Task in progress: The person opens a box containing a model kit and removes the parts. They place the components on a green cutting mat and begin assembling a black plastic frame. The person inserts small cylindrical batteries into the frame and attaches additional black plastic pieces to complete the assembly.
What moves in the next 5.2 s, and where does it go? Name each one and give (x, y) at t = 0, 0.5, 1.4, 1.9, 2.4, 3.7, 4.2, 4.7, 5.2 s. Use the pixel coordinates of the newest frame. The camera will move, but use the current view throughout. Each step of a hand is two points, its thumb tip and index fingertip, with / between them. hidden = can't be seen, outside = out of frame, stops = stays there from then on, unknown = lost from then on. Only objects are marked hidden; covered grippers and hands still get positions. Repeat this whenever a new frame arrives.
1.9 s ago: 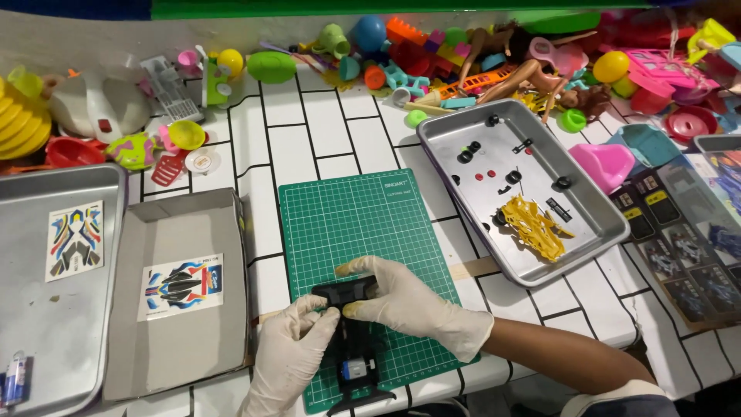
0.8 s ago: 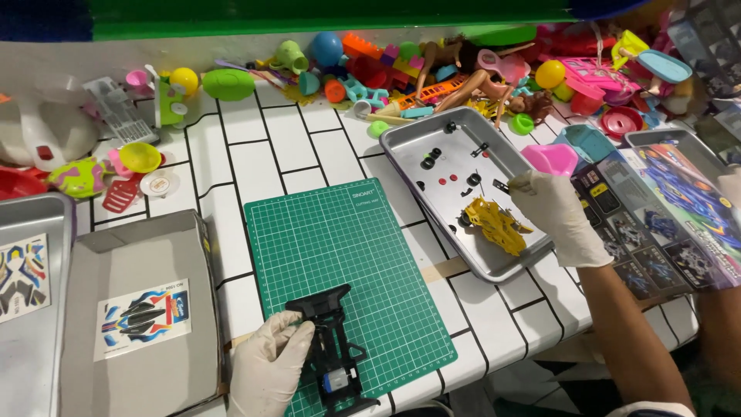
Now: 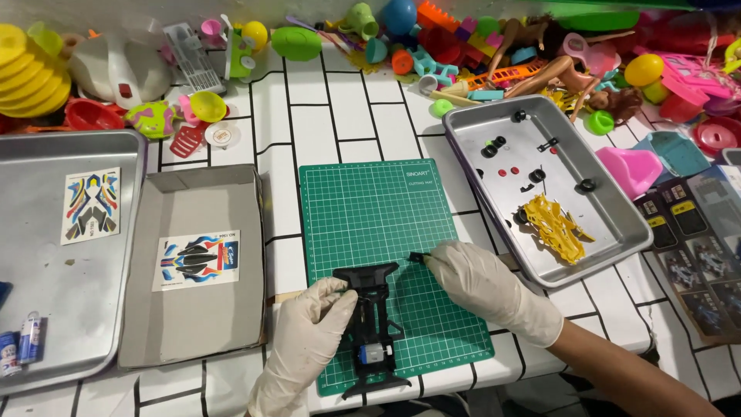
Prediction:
flat black plastic cover piece: (418, 257) (419, 267) (417, 295) (402, 289) (395, 296) hidden hidden hidden hidden
left hand: (354, 295)/(354, 292) (355, 297)/(355, 289) (357, 301)/(356, 286) (356, 300)/(355, 288) (356, 301)/(356, 286) (356, 295)/(357, 316) (356, 294)/(343, 330) (359, 289)/(355, 315) (360, 294)/(357, 315)
right hand: (440, 256)/(434, 263) (435, 277)/(425, 256) (436, 290)/(434, 291) (421, 289)/(417, 275) (426, 293)/(416, 296) (388, 302)/(374, 278) (403, 290)/(401, 286) (388, 295)/(400, 301) (390, 298)/(398, 298)

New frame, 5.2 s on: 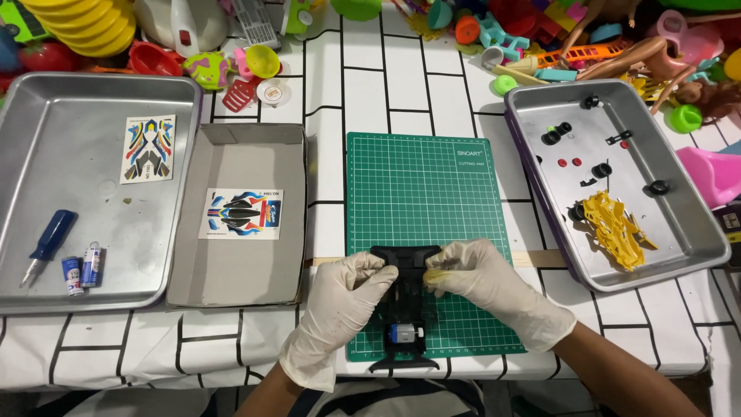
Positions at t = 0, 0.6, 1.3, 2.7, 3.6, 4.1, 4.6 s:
black model car chassis: (404, 308) (400, 305) (393, 297) (384, 300) (390, 303) (394, 292) (400, 282)
thin black slotted clip: (618, 137) (618, 137) (618, 137) (618, 137) (592, 141) (578, 153) (558, 167)
left hand: (394, 270)/(388, 291) (391, 267)/(380, 298) (377, 267)/(375, 265) (369, 265)/(373, 251) (374, 268)/(377, 250) (376, 265)/(359, 244) (378, 265)/(371, 257)
right hand: (424, 279)/(432, 280) (419, 269)/(424, 273) (569, 238)/(529, 174) (628, 168)/(622, 155) (609, 140)/(601, 143) (578, 136)/(584, 134) (543, 180)/(568, 154)

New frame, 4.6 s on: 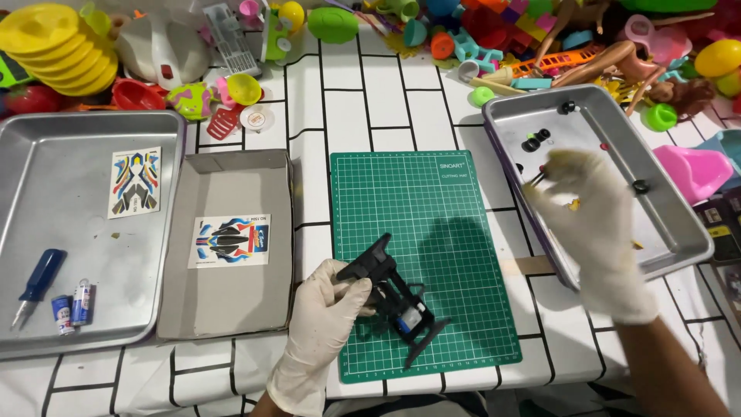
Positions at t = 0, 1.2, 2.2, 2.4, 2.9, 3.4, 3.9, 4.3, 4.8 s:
black model car chassis: (394, 299) (399, 285) (425, 308) stops
black toy wheel: (640, 186) (640, 186) (649, 177) (606, 166) hidden hidden hidden hidden hidden
black toy wheel: (542, 136) (542, 136) (542, 136) (542, 136) (561, 132) (571, 148) hidden hidden hidden
left hand: (370, 284)/(363, 277) (369, 281)/(360, 273) (372, 279)/(356, 253) (372, 280)/(355, 249) (368, 281)/(356, 256) stops
right hand: (524, 191)/(546, 165) (400, 296)/(411, 260) (649, 186)/(645, 186) (605, 168)/(598, 154) (578, 142)/(552, 129) (584, 159)/(564, 146) (598, 181)/(574, 170) (553, 151)/(531, 142) (547, 157)/(529, 157)

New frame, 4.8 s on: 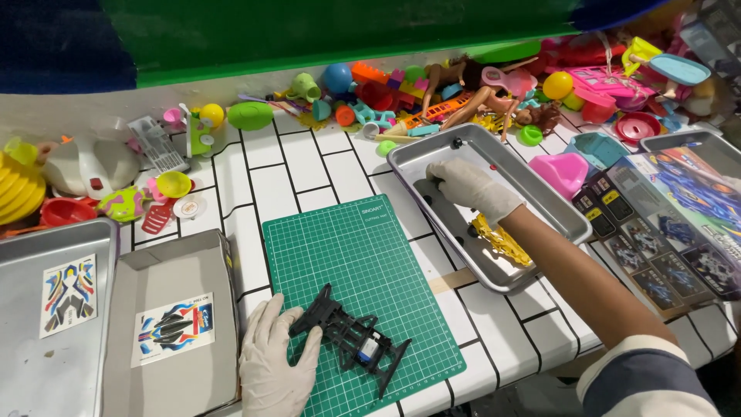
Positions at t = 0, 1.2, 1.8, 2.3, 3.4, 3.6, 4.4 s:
left hand: (317, 330)/(303, 312) (320, 328)/(304, 311) (317, 326)/(301, 308) (374, 302)/(356, 279) (363, 291)/(362, 273) stops
right hand: (448, 183)/(435, 186) (386, 282)/(387, 289) (394, 285)/(383, 284) (404, 291)/(388, 267) (400, 273)/(380, 261) (407, 267)/(389, 254) (395, 284)/(378, 269)

